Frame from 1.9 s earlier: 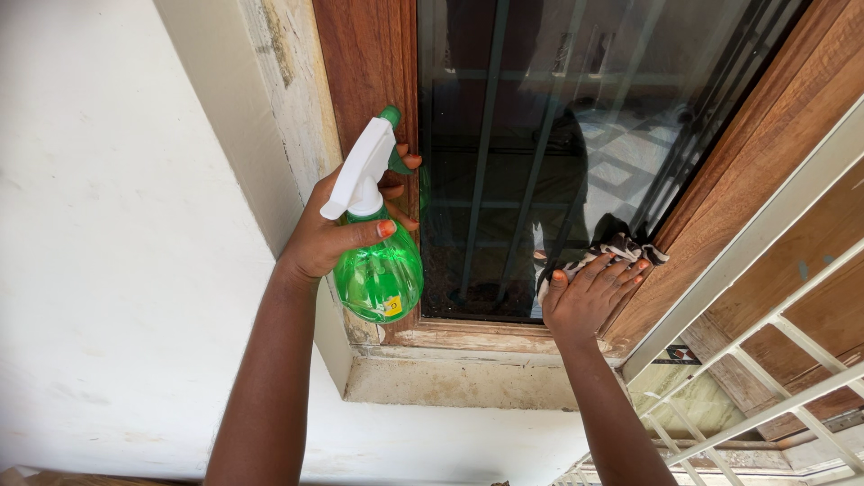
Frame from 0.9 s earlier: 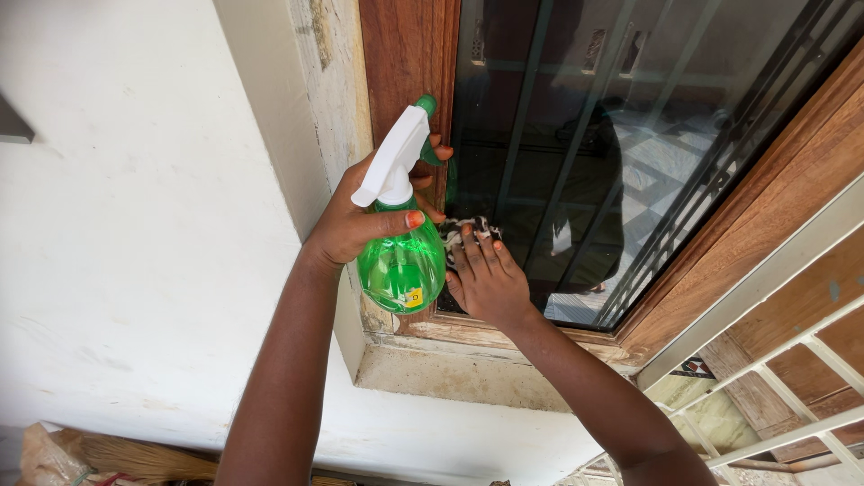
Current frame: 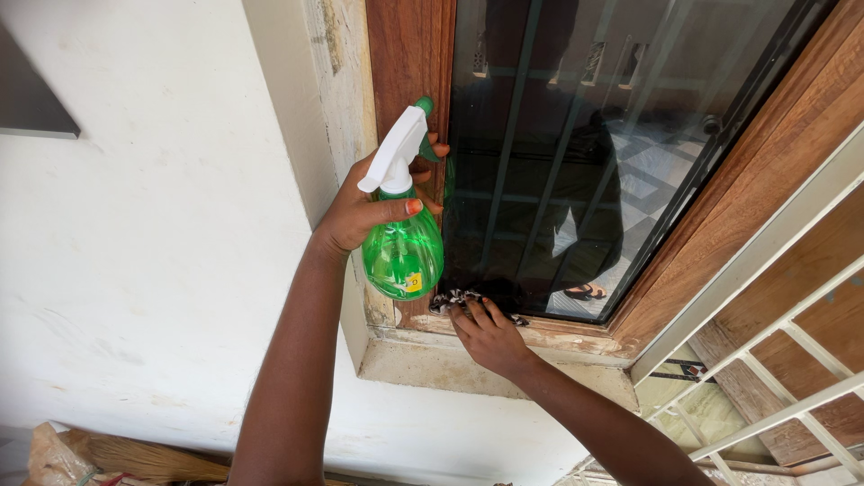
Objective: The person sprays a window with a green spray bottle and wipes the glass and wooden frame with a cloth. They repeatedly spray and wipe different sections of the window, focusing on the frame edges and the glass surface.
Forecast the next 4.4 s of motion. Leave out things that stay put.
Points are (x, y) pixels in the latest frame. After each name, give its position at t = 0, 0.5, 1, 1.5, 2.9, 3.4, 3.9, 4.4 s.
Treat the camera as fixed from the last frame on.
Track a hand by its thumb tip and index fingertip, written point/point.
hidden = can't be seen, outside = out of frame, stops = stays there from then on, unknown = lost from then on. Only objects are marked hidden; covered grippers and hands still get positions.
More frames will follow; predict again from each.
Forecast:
green spray bottle with white nozzle: (400, 219) (402, 222) (419, 250) (415, 257) (411, 259) (414, 262) (422, 261) (422, 260)
black and white patterned cloth: (467, 301) (590, 320) (551, 307) (533, 259) (530, 269) (686, 103) (617, 274) (601, 299)
left hand: (424, 211)/(430, 133) (429, 213)/(433, 134) (442, 241)/(447, 167) (429, 250)/(444, 182) (422, 255)/(448, 190) (425, 260)/(451, 190) (434, 257)/(457, 190) (434, 258)/(455, 190)
right hand: (468, 332)/(459, 312) (578, 340)/(569, 324) (537, 318)/(527, 306) (513, 264)/(506, 259) (519, 274)/(510, 275) (684, 143)/(673, 143) (609, 284)/(607, 282) (593, 312)/(593, 300)

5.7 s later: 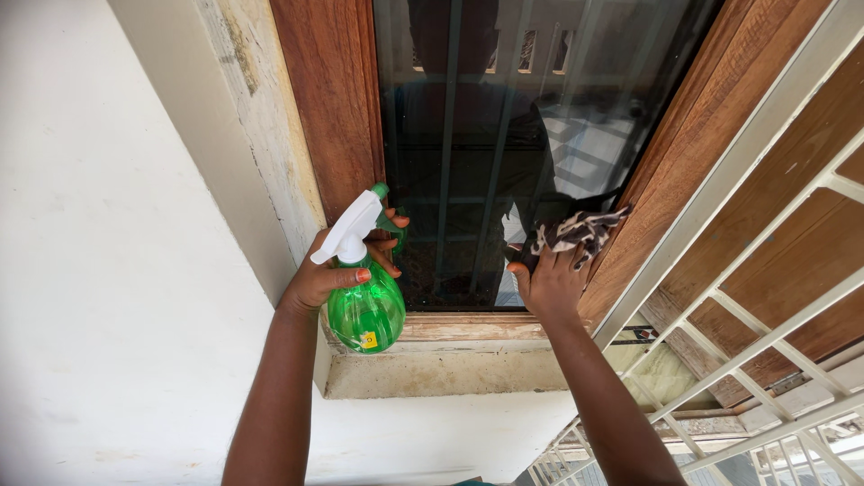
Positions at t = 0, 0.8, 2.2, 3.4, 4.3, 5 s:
black and white patterned cloth: (578, 232) (442, 282) (625, 0) (588, 161) (547, 252) (620, 28)
right hand: (512, 264)/(554, 227) (412, 331)/(428, 287) (574, 51)/outside (527, 223)/(557, 168) (495, 291)/(530, 251) (519, 110)/(596, 35)

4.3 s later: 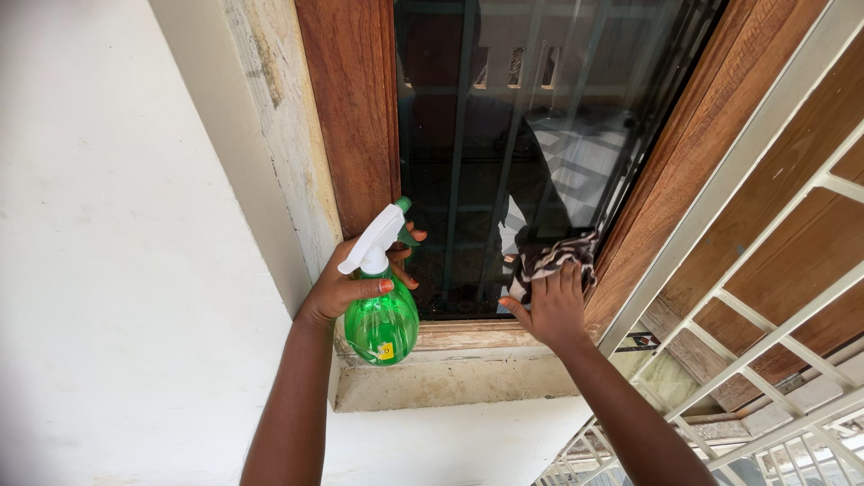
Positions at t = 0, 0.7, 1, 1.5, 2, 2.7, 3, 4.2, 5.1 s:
green spray bottle with white nozzle: (378, 296) (376, 296) (375, 296) (373, 297) (367, 299) (372, 299) (372, 298) (343, 173) (355, 172)
black and white patterned cloth: (556, 261) (626, 44) (458, 5) (428, 28) (665, 3) outside (435, 17) (668, 9) outside
left hand: (393, 290)/(407, 219) (392, 290)/(405, 216) (391, 290)/(404, 218) (388, 291)/(401, 221) (383, 294)/(399, 223) (387, 293)/(401, 222) (388, 292)/(398, 222) (361, 145)/(351, 72) (372, 148)/(365, 86)
right hand: (506, 301)/(539, 260) (529, 123)/(602, 50) (425, 110)/outside (402, 134)/(424, 50) (580, 72)/(655, 7) (436, 93)/(493, 10) (434, 89)/(439, 39) (639, 66)/(669, 17) (416, 75)/(411, 29)

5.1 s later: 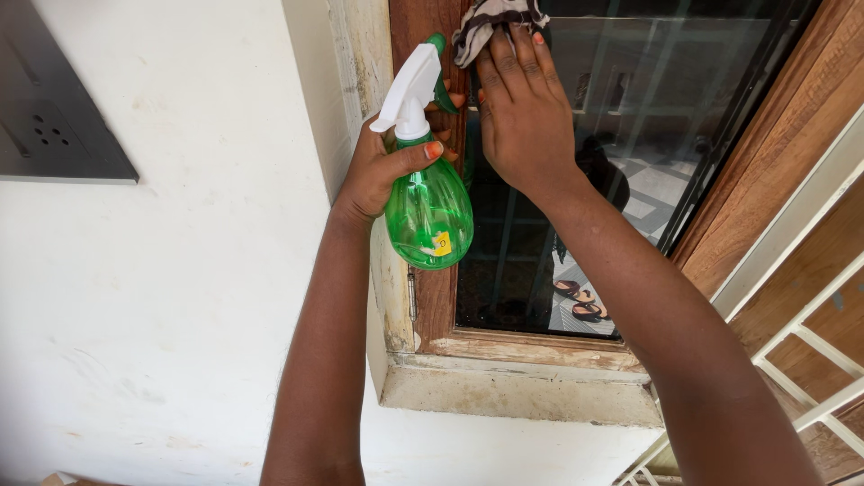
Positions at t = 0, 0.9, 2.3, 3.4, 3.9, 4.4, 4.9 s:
black and white patterned cloth: (495, 22) (615, 29) (681, 191) hidden (486, 180) (612, 61) (775, 52)
right hand: (486, 91)/(487, 50) (579, 91)/(600, 58) (653, 207)/(679, 200) unknown

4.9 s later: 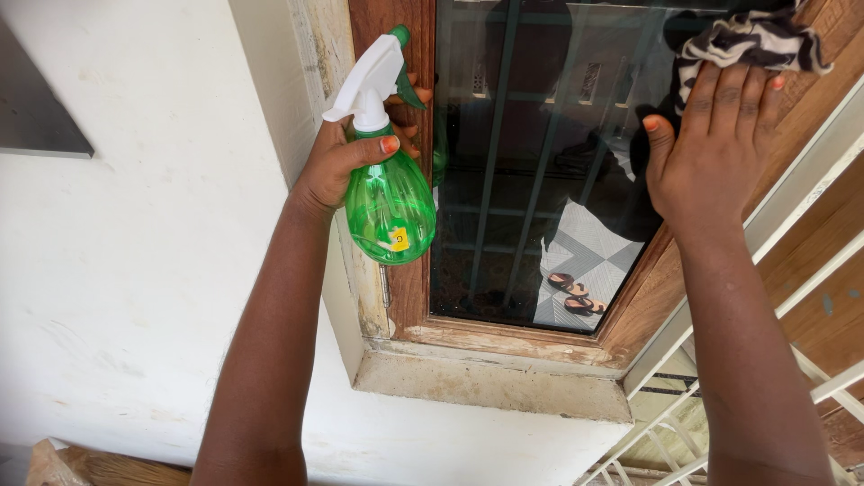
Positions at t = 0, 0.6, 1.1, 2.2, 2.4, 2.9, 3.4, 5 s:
green spray bottle with white nozzle: (383, 166) (381, 166) (380, 173) (381, 166) (385, 168) (385, 167) (382, 170) (379, 187)
black and white patterned cloth: (745, 47) (703, 93) (454, 12) (514, 195) (637, 47) (747, 24) (758, 35) hidden
left hand: (398, 146)/(398, 86) (397, 149)/(399, 98) (401, 155)/(402, 100) (399, 147)/(403, 92) (403, 148)/(407, 87) (401, 150)/(402, 84) (394, 152)/(399, 86) (395, 172)/(397, 115)
right hand: (657, 119)/(714, 72) (657, 147)/(671, 109) (472, 41)/outside (533, 224)/(514, 203) (623, 102)/(615, 71) (707, 68)/(744, 14) (688, 95)/(726, 49) unknown

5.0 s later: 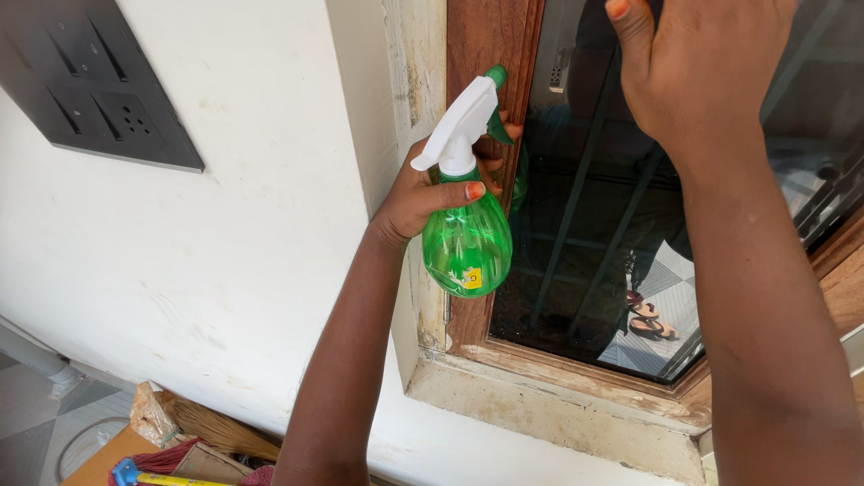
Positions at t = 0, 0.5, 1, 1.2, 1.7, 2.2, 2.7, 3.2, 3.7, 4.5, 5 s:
black and white patterned cloth: hidden (555, 114) (526, 264) (549, 200) (660, 18) (758, 134) (833, 224) (697, 330) (852, 156) (571, 85) (758, 146)

